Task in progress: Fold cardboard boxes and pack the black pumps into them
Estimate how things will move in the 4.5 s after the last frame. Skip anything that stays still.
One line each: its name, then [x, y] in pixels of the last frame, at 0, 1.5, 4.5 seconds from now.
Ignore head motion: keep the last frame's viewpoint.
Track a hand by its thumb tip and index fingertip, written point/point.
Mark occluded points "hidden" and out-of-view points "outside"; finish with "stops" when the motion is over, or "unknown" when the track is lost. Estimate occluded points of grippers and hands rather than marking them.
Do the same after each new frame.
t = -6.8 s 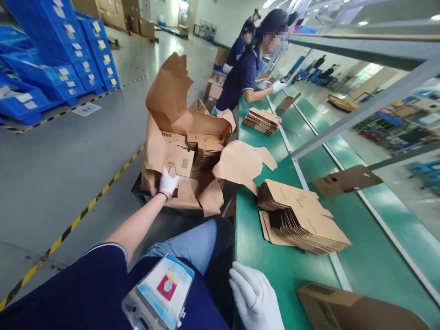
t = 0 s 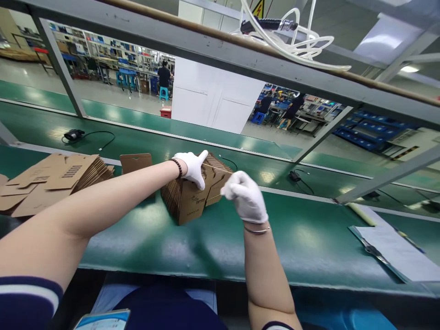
bundle of flat cardboard box blanks: [196, 190] [195, 182] [87, 266]
rubber band: [223, 171] [67, 136] [67, 136]
small brown cardboard box: [135, 165] [135, 165] [163, 182]
left hand: [204, 189]/[206, 149] [184, 186]/[191, 151] outside/[77, 306]
right hand: [228, 184]/[232, 187] [246, 159]/[249, 155] [174, 196]/[174, 196]

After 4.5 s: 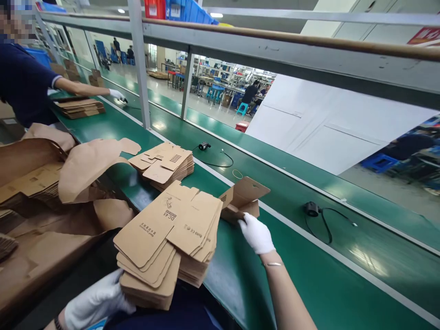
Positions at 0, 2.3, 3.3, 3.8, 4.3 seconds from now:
bundle of flat cardboard box blanks: [170, 242] [176, 171] stops
small brown cardboard box: [242, 200] [230, 188] stops
black pump with cable: [311, 210] [264, 197] [226, 189] [239, 220] [221, 189]
left hand: [133, 287]/[148, 264] [279, 201]/[271, 194] [245, 202]/[233, 179] [244, 243]/[245, 196] [231, 201]/[215, 175]
right hand: [240, 218]/[239, 217] [262, 217]/[258, 201] [246, 214]/[241, 215] [253, 191]/[249, 191] [236, 207]/[231, 193]

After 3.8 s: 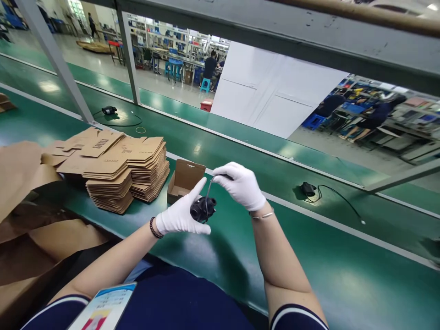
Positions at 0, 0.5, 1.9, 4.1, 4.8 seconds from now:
small brown cardboard box: [186, 182] [186, 182] [219, 147] [177, 124] [177, 124]
black pump with cable: [202, 208] [181, 182] [211, 147] [175, 128] [175, 128]
small brown cardboard box: hidden hidden [140, 144] [199, 170] [197, 181]
left hand: [209, 229]/[208, 181] [194, 190]/[175, 167] [168, 129]/[157, 127] [190, 164]/[173, 143] [187, 175]/[179, 163]
right hand: [211, 176]/[209, 176] [198, 196]/[191, 183] [207, 149]/[209, 143] [224, 176]/[222, 168] [265, 166]/[270, 167]

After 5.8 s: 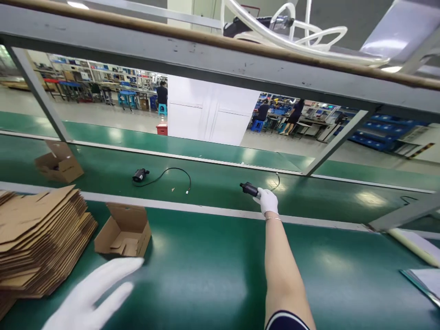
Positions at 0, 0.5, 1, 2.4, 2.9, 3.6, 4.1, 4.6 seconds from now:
small brown cardboard box: [124, 233] [124, 233] [124, 233] [124, 233] [124, 233] [126, 223] [132, 221] [122, 215]
black pump with cable: [250, 190] [73, 298] outside hidden [64, 259] [100, 240] [116, 234] [111, 224]
small brown cardboard box: hidden hidden hidden hidden hidden [9, 229] outside [58, 249]
right hand: [259, 186]/[257, 193] [154, 287]/[160, 285] [145, 276]/[149, 266] [88, 281]/[85, 266] [116, 229]/[119, 224] [131, 237]/[129, 222] [143, 217]/[142, 218] [107, 222]/[127, 184]

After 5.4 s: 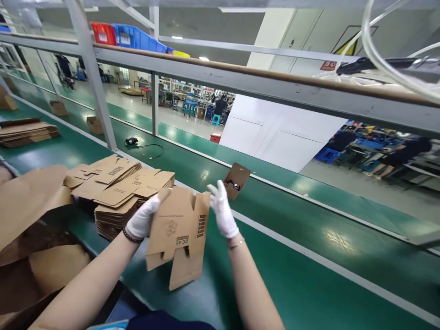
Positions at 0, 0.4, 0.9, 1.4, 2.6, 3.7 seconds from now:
small brown cardboard box: [179, 234] [201, 240] [205, 220] [210, 219] [190, 193] [197, 214]
left hand: [160, 199]/[172, 196] [191, 213]/[187, 207] [199, 202]/[203, 207] [207, 219]/[205, 211] [177, 201]/[168, 185] [171, 280]/[175, 266]
right hand: [218, 195]/[219, 181] [229, 209]/[224, 200] [220, 211]/[215, 210] [225, 217]/[220, 223] [215, 206]/[218, 193] [247, 232]/[245, 228]

